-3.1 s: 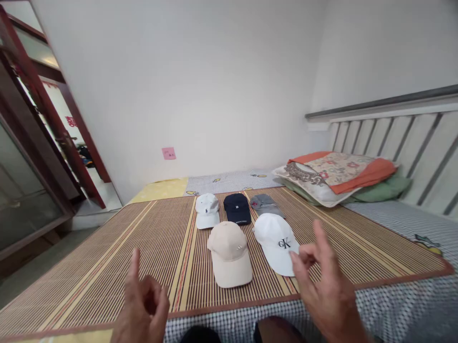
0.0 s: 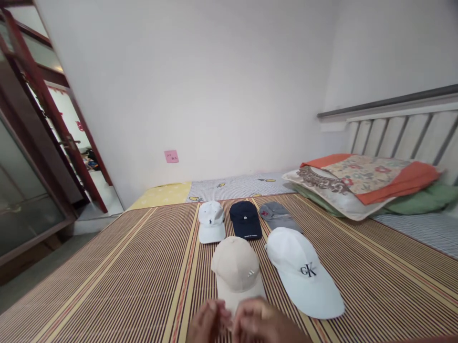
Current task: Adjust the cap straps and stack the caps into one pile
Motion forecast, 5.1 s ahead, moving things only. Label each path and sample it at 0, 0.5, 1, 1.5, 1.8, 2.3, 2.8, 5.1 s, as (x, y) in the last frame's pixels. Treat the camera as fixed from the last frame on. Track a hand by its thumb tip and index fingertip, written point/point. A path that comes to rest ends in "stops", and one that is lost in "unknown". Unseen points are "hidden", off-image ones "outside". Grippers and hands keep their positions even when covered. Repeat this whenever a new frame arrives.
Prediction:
beige baseball cap: (237, 271) (237, 271) (236, 273) (236, 267) (225, 250) (235, 266) (240, 268) hidden
left hand: (216, 292)/(223, 298) (193, 236)/(196, 234) unknown
right hand: (239, 311)/(235, 327) (246, 217)/(240, 225) (240, 243)/(240, 241) (238, 235)/(236, 240) (241, 233)/(237, 237) (241, 233)/(236, 229) (240, 229)/(231, 237) (282, 239)/(282, 228)

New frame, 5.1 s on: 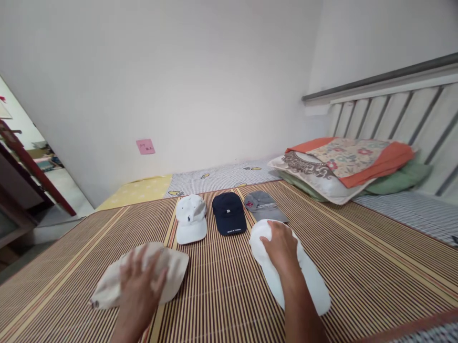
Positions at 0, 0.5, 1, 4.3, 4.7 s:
beige baseball cap: hidden (101, 297) (63, 318) hidden hidden
white CK cap: (285, 259) (240, 258) (199, 271) (90, 300) (80, 300)
right hand: (267, 235)/(268, 222) (245, 235)/(238, 226) (217, 244)/(215, 238) (219, 256)/(218, 256) (221, 252)/(221, 254)

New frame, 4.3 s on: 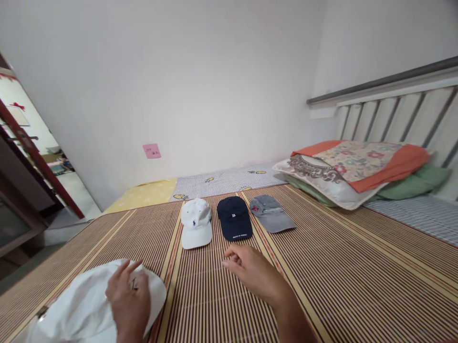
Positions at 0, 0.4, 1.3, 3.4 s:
white CK cap: (97, 305) (83, 306) (76, 319) (76, 319)
pale blue-white polo cap: (196, 222) (196, 222) (200, 219) (211, 304)
left hand: (145, 266)/(144, 259) (132, 279)/(126, 281) (193, 237)/(194, 234) (202, 272)/(208, 278)
right hand: (225, 262)/(224, 262) (227, 259)/(227, 260) (224, 249)/(221, 252) (216, 292)/(211, 252)

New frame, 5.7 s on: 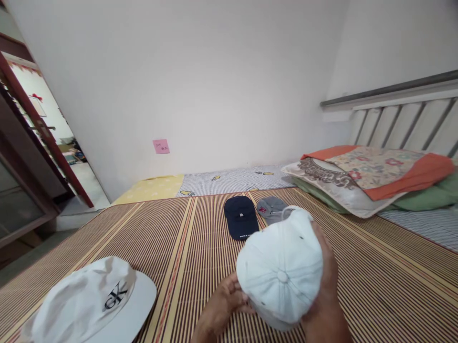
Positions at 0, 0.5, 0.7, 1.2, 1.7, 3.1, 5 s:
pale blue-white polo cap: (281, 270) (163, 236) (152, 244) (149, 248) stops
navy baseball cap: (240, 216) (240, 216) (240, 216) (240, 216) (243, 222) (217, 272) (253, 252)
left hand: (253, 297)/(255, 276) (172, 259)/(164, 253) (169, 263)/(166, 255) (183, 268)/(185, 263) (190, 266)/(190, 257) (186, 248)/(183, 243) (228, 273)/(236, 257)

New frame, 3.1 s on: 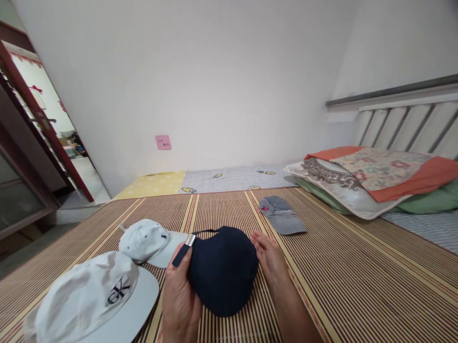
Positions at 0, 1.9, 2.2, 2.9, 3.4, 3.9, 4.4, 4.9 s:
navy baseball cap: (223, 270) (260, 250) (250, 237) (168, 236) (150, 241) stops
gray cap with red logo: (281, 214) (281, 214) (281, 214) (281, 214) (281, 214) (281, 214) (249, 226) (195, 271)
left hand: (191, 244)/(188, 239) (234, 270)/(240, 255) (227, 262)/(225, 248) (175, 257)/(173, 248) (178, 259)/(183, 251) (205, 263)/(203, 256) (208, 257)/(212, 254) (207, 254)/(206, 245)

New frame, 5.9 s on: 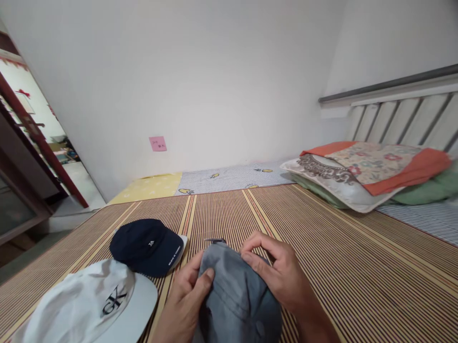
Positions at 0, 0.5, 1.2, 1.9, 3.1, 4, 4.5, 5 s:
gray cap with red logo: (236, 295) (255, 307) (252, 315) (249, 316) (242, 313) (235, 321) (239, 322) (240, 321)
left hand: (216, 267)/(221, 250) (229, 275)/(225, 285) (226, 275)/(223, 290) (239, 284)/(222, 296) (228, 279)/(220, 285) (233, 290)/(220, 295) (237, 285)/(227, 290) (243, 283)/(233, 275)
right hand: (243, 252)/(244, 259) (239, 287)/(232, 271) (241, 288)/(231, 278) (238, 293)/(231, 283) (235, 292)/(231, 276) (237, 301)/(233, 280) (241, 295)/(237, 278) (243, 288)/(243, 276)

